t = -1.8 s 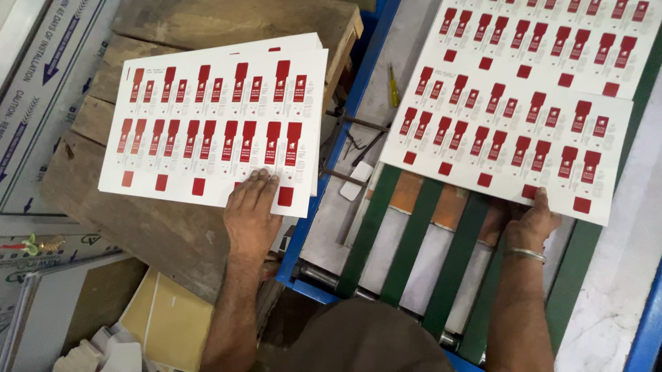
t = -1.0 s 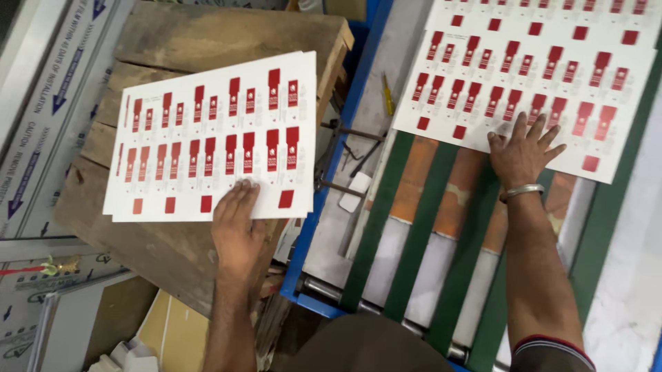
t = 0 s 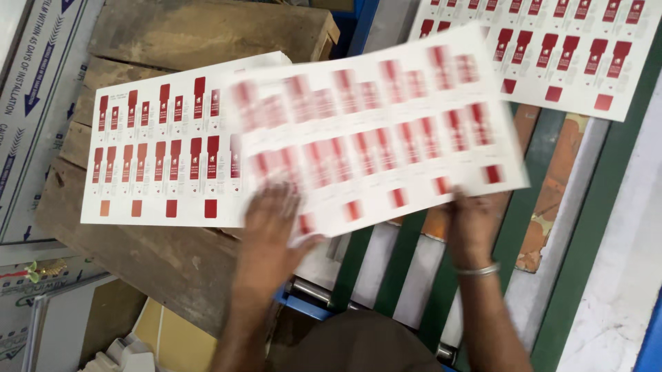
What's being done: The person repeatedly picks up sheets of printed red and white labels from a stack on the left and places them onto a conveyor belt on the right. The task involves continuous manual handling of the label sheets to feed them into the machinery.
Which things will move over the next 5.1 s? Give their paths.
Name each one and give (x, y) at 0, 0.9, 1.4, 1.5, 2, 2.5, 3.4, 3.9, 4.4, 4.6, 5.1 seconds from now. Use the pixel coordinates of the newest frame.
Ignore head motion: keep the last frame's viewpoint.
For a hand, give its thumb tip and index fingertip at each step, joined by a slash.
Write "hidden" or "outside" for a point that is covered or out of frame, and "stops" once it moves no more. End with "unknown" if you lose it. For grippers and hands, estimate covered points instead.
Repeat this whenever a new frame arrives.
red and white label sheet: (372, 134) (472, 96) (472, 96) (472, 96) (472, 96) (472, 96) hidden hidden hidden hidden hidden
red and white label sheet: (186, 145) (179, 147) (319, 149) (369, 152) (463, 172) (432, 92) (432, 92) (432, 92) (432, 92) (432, 92) hidden
red and white label sheet: hidden hidden (173, 143) (173, 143) (177, 149) (177, 152) (423, 176) (427, 202) (367, 185) stops
red and white label sheet: hidden hidden hidden hidden hidden hidden (153, 146) (152, 153) (142, 153) (154, 148) (358, 159)
left hand: (323, 238)/(298, 194) (223, 236)/(222, 202) (357, 254)/(343, 211) (313, 241)/(287, 196) (244, 224)/(243, 201) (219, 227)/(219, 200) (264, 210)/(240, 178) (258, 214)/(245, 192) (228, 215)/(231, 190) (263, 209)/(258, 188) (309, 225)/(283, 184)
right hand: (455, 188)/(467, 169) (530, 188)/(525, 184) (412, 212)/(420, 189) (466, 208)/(480, 187) (528, 229)/(547, 216) (532, 217)/(523, 214) (521, 218)/(540, 200) (527, 237)/(538, 224) (529, 227)/(519, 221) (472, 224)/(464, 215) (475, 214)/(501, 185)

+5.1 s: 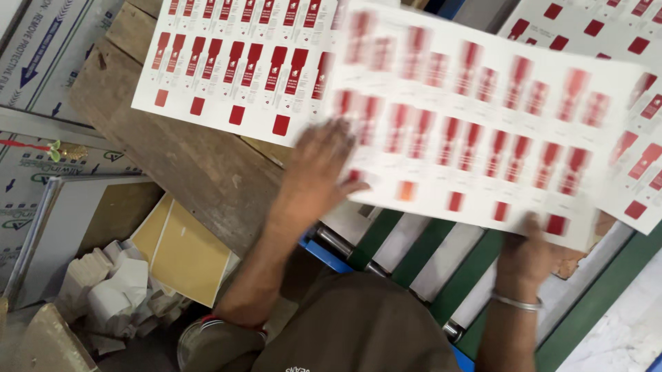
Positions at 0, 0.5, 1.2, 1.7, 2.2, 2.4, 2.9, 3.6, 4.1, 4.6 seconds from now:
red and white label sheet: (476, 122) (549, 187) (542, 162) (627, 50) (627, 50) (627, 50) (627, 50) (627, 50) (627, 50) hidden
red and white label sheet: (246, 50) (261, 62) (258, 66) (314, 87) (502, 150) (569, 173) (537, 192) (644, 36) stops
red and white label sheet: hidden hidden hidden hidden (278, 60) (268, 59) (259, 61) (176, 75) (241, 168) (588, 218)
red and white label sheet: hidden hidden hidden hidden hidden hidden hidden hidden (186, 56) (245, 67)
left hand: (368, 185)/(351, 137) (321, 154)/(326, 133) (307, 161)/(303, 130) (350, 186)/(359, 159) (351, 182)/(332, 134) (321, 153)/(319, 121) (315, 157)/(317, 128) (304, 181)/(306, 145) (369, 225)/(387, 197) (326, 165)/(315, 124)
right hand: (529, 213)/(562, 191) (574, 271)/(599, 265) (572, 256)/(561, 252) (449, 226)/(444, 200) (562, 230)/(581, 215) (601, 260)/(617, 247) (572, 269)/(586, 260) (499, 278)/(493, 271) (398, 245)/(399, 217) (602, 266)/(617, 256)

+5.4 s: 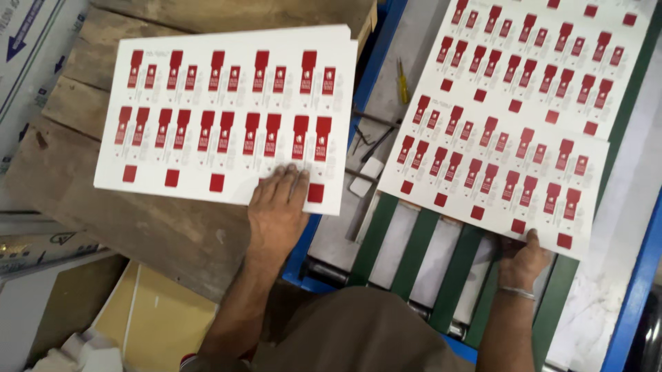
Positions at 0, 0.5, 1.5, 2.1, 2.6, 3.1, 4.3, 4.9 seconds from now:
red and white label sheet: (494, 170) (548, 52) (548, 52) (548, 52) (548, 52) hidden hidden hidden
red and white label sheet: (225, 119) (182, 122) (506, 161) (503, 161) (515, 128) stops
red and white label sheet: hidden hidden (249, 92) (257, 103) (255, 102) (364, 138) (486, 159) (505, 74)
red and white label sheet: hidden hidden hidden hidden hidden (216, 104) (240, 115) (304, 120)
left hand: (306, 198)/(304, 171) (265, 201)/(268, 168) (307, 187)/(300, 157) (302, 183)/(297, 162) (277, 180)/(279, 148) (383, 220)/(366, 174) (306, 200)/(299, 170) (328, 202)/(337, 180)
right hand: (534, 229)/(540, 216) (500, 229)/(491, 223) (538, 228)/(553, 220) (528, 220)/(533, 210) (495, 217)/(490, 214) (438, 195)/(450, 170) (530, 220)/(533, 212) (429, 220)/(419, 201)

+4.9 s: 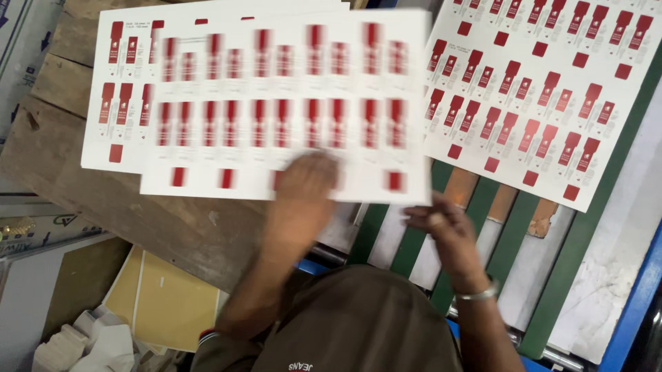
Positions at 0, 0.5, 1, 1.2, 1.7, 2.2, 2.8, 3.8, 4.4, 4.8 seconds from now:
red and white label sheet: (288, 106) (505, 136) (503, 178) (499, 167) (504, 142) (545, 86) (545, 86) (545, 86) hidden hidden
red and white label sheet: (140, 88) (220, 89) (223, 99) (222, 100) (219, 101) (294, 117) (509, 160) (504, 145) (532, 60) (532, 60)
red and white label sheet: hidden hidden hidden hidden hidden (151, 88) (219, 86) (221, 91) (331, 117) (499, 133)
red and white label sheet: hidden hidden hidden hidden hidden hidden hidden hidden (179, 84) (220, 76)
left hand: (323, 196)/(333, 172) (298, 181)/(298, 148) (293, 177)/(290, 153) (288, 177)/(289, 152) (291, 179)/(288, 155) (360, 208)/(371, 176) (303, 177)/(291, 141) (279, 179)/(273, 151) (388, 218)/(394, 183) (315, 180)/(291, 137)
right hand: (435, 217)/(425, 195) (539, 208)/(560, 192) (530, 240)/(545, 229) (529, 228)/(543, 218) (537, 217)/(535, 208) (399, 221)/(390, 198) (565, 224)/(583, 211) (545, 225)/(536, 220) (403, 214)/(400, 187) (546, 211)/(570, 195)

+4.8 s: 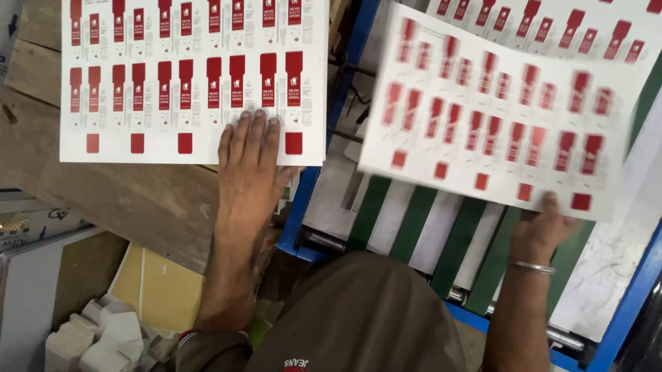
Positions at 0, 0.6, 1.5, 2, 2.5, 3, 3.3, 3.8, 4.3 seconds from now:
red and white label sheet: (502, 114) (504, 152) (545, 27) (545, 27) (545, 27) (545, 27) (545, 27) (545, 27) hidden
red and white label sheet: (191, 60) (197, 74) (257, 80) (486, 110) (499, 159) (499, 155) (514, 127) stops
red and white label sheet: hidden hidden (103, 72) (201, 59) (194, 67) (186, 71) (169, 77) (218, 77) (499, 122)
red and white label sheet: hidden hidden hidden hidden hidden hidden hidden (58, 77) (178, 69)
left hand: (305, 171)/(276, 125) (285, 157)/(280, 136) (300, 185)/(305, 148) (315, 171)/(286, 123) (282, 158)/(279, 134) (286, 164)/(279, 138) (271, 177)/(265, 143) (295, 177)/(298, 140) (304, 176)/(274, 128)
right hand: (547, 192)/(573, 176) (543, 218)/(559, 206) (453, 201)/(446, 182) (534, 189)/(559, 165) (532, 231)/(545, 218) (540, 215)/(546, 203) (527, 219)/(517, 213) (434, 205)/(424, 181) (541, 193)/(568, 175)

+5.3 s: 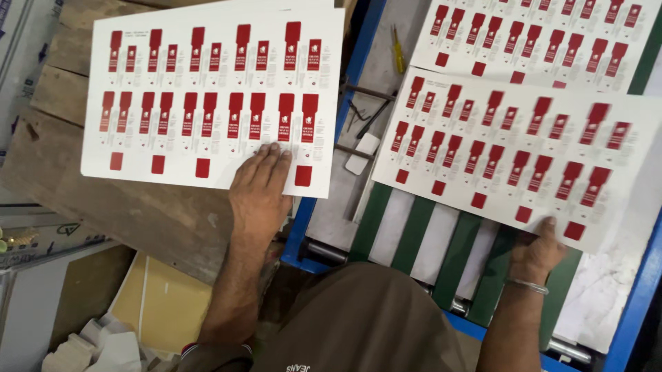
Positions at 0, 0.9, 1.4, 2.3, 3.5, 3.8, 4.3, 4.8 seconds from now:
red and white label sheet: (509, 157) (523, 97) (523, 97) (523, 97) hidden hidden hidden hidden
red and white label sheet: (212, 101) (203, 105) (415, 128) (495, 140) (509, 46) (509, 46) (509, 46) hidden
red and white label sheet: hidden hidden (200, 96) (211, 105) (504, 148) (494, 173) (494, 150) (510, 120)
red and white label sheet: hidden hidden hidden hidden (210, 96) (208, 99) (212, 103) (294, 106)
left hand: (289, 177)/(286, 153) (255, 182)/(253, 151) (350, 206)/(331, 163) (292, 194)/(287, 160) (299, 180)/(296, 155) (300, 181)/(291, 156) (293, 180)/(290, 159) (357, 198)/(367, 169)
right hand: (551, 218)/(565, 207) (522, 192)/(515, 184) (485, 194)/(503, 168) (536, 200)/(540, 189) (558, 217)/(575, 203) (549, 237)/(568, 222) (546, 221)/(544, 209) (435, 221)/(425, 191)

